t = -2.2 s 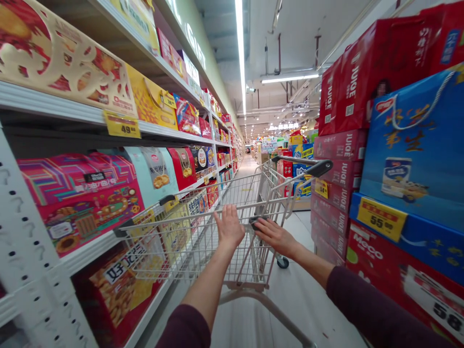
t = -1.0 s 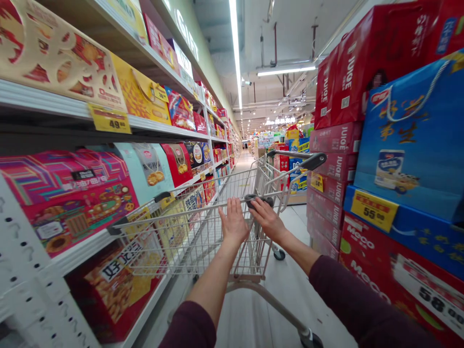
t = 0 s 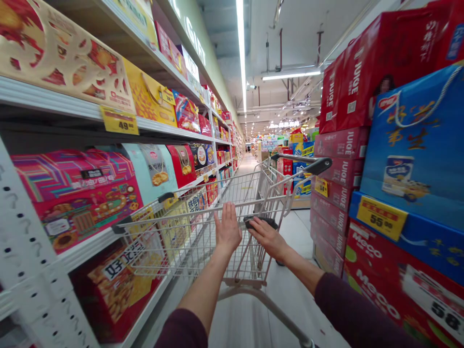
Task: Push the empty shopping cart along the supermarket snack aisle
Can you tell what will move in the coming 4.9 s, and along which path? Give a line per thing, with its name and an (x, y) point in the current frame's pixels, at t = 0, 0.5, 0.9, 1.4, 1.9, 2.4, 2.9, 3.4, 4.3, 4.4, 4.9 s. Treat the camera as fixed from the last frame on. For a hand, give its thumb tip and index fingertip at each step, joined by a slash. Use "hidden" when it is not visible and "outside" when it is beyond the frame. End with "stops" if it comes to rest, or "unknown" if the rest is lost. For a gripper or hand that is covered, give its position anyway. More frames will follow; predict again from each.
dark gray cleaning cloth: (260, 222) (261, 217) (264, 197) (261, 202) (246, 205) (241, 203) (254, 202) (257, 192) (287, 179) (277, 186) (287, 185)
left hand: (236, 227)/(232, 205) (233, 228)/(228, 205) (238, 224)/(235, 202) (241, 226)/(237, 203) (235, 228)/(230, 205) (224, 228)/(218, 207) (226, 229)/(218, 207) (240, 224)/(237, 202) (250, 224)/(247, 202) unknown
right hand: (257, 233)/(248, 229) (259, 229)/(249, 226) (261, 210)/(250, 206) (263, 215)/(251, 211) (242, 215)/(234, 209) (236, 214)/(227, 208) (250, 208)/(242, 202) (259, 202)/(249, 195) (289, 183)/(280, 176) (282, 193)/(272, 186) (290, 197)/(279, 190)

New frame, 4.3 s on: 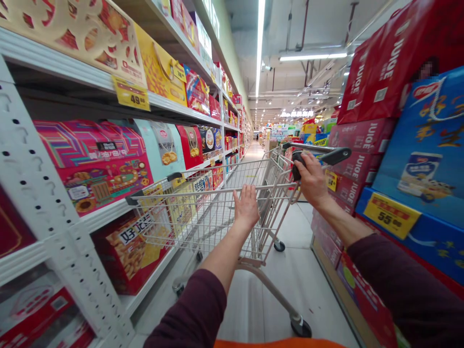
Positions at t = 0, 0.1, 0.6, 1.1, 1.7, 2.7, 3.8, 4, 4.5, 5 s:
dark gray cleaning cloth: (297, 166) (286, 172) (296, 172) (296, 191) (293, 195) (291, 199) (270, 209) (271, 187) (269, 205) (272, 207)
right hand: (299, 171)/(290, 163) (290, 180)/(281, 173) (298, 184)/(288, 177) (294, 202)/(282, 198) (292, 205)/(279, 198) (290, 206)/(277, 200) (268, 218)/(258, 214) (276, 198)/(264, 193) (267, 215)/(257, 210) (267, 217)/(258, 213)

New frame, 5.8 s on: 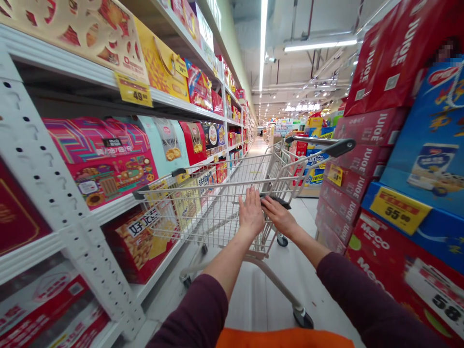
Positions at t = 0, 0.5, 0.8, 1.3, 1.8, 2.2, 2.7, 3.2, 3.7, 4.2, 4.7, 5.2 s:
dark gray cleaning cloth: (275, 201) (282, 175) (278, 200) (288, 185) (296, 179) (295, 202) (296, 179) (289, 169) (276, 187) (283, 180) (308, 153) (283, 160)
left hand: (259, 210)/(257, 191) (264, 209)/(262, 187) (265, 210)/(262, 189) (274, 206)/(275, 185) (279, 206)/(279, 184) (278, 207)/(277, 186) (277, 204)/(277, 184) (273, 203)/(274, 182) (261, 203)/(259, 184) (267, 200)/(266, 180) (270, 196)/(270, 177) (267, 201)/(265, 177)
right hand: (268, 212)/(259, 208) (281, 186)/(269, 180) (273, 211)/(262, 207) (293, 197)/(281, 192) (302, 188)/(289, 181) (295, 212)/(282, 207) (302, 187)/(290, 179) (296, 180)/(284, 171) (275, 195)/(264, 191) (281, 188)/(270, 183) (310, 158)/(301, 150) (285, 169)/(275, 162)

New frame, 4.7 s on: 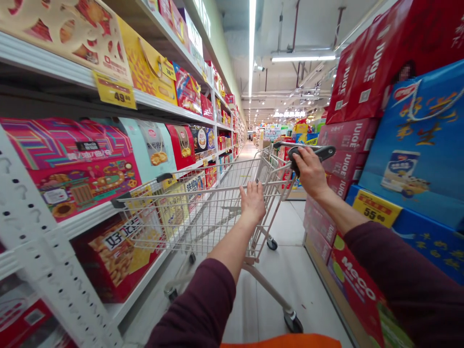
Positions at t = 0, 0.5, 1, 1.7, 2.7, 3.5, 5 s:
dark gray cleaning cloth: (295, 159) (271, 166) (281, 165) (277, 167) (291, 178) (279, 168) (278, 171)
left hand: (260, 203)/(259, 183) (257, 207)/(254, 183) (275, 202)/(269, 178) (271, 201)/(267, 179) (264, 201)/(260, 179) stops
right hand: (296, 165)/(288, 157) (273, 175)/(264, 169) (279, 174)/(273, 166) (279, 173)/(272, 168) (292, 180)/(282, 176) (277, 168)/(269, 164) (278, 174)/(270, 168)

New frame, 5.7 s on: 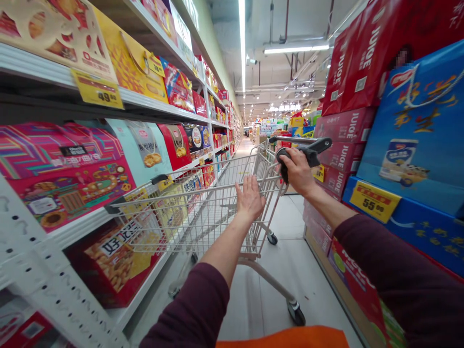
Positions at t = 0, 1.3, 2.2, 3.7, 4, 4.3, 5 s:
dark gray cleaning cloth: (284, 163) (278, 164) (279, 168) (289, 161) (268, 170) (267, 179) (272, 162)
right hand: (285, 164)/(276, 159) (275, 166)/(269, 163) (278, 169)/(271, 164) (286, 160)/(281, 157) (269, 172)/(262, 171) (261, 186)/(253, 188) (267, 173)/(259, 164)

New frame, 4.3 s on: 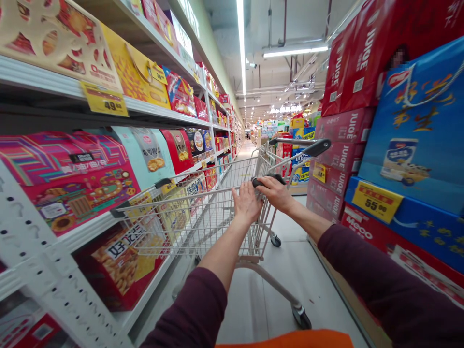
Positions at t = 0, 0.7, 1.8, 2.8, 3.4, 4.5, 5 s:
dark gray cleaning cloth: (267, 181) (272, 164) (281, 162) (264, 169) (261, 172) (294, 157) (270, 166)
right hand: (261, 188)/(254, 190) (267, 175)/(259, 166) (277, 165)/(270, 159) (267, 175)/(259, 171) (263, 177)/(256, 175) (294, 157)/(286, 150) (269, 174)/(260, 168)

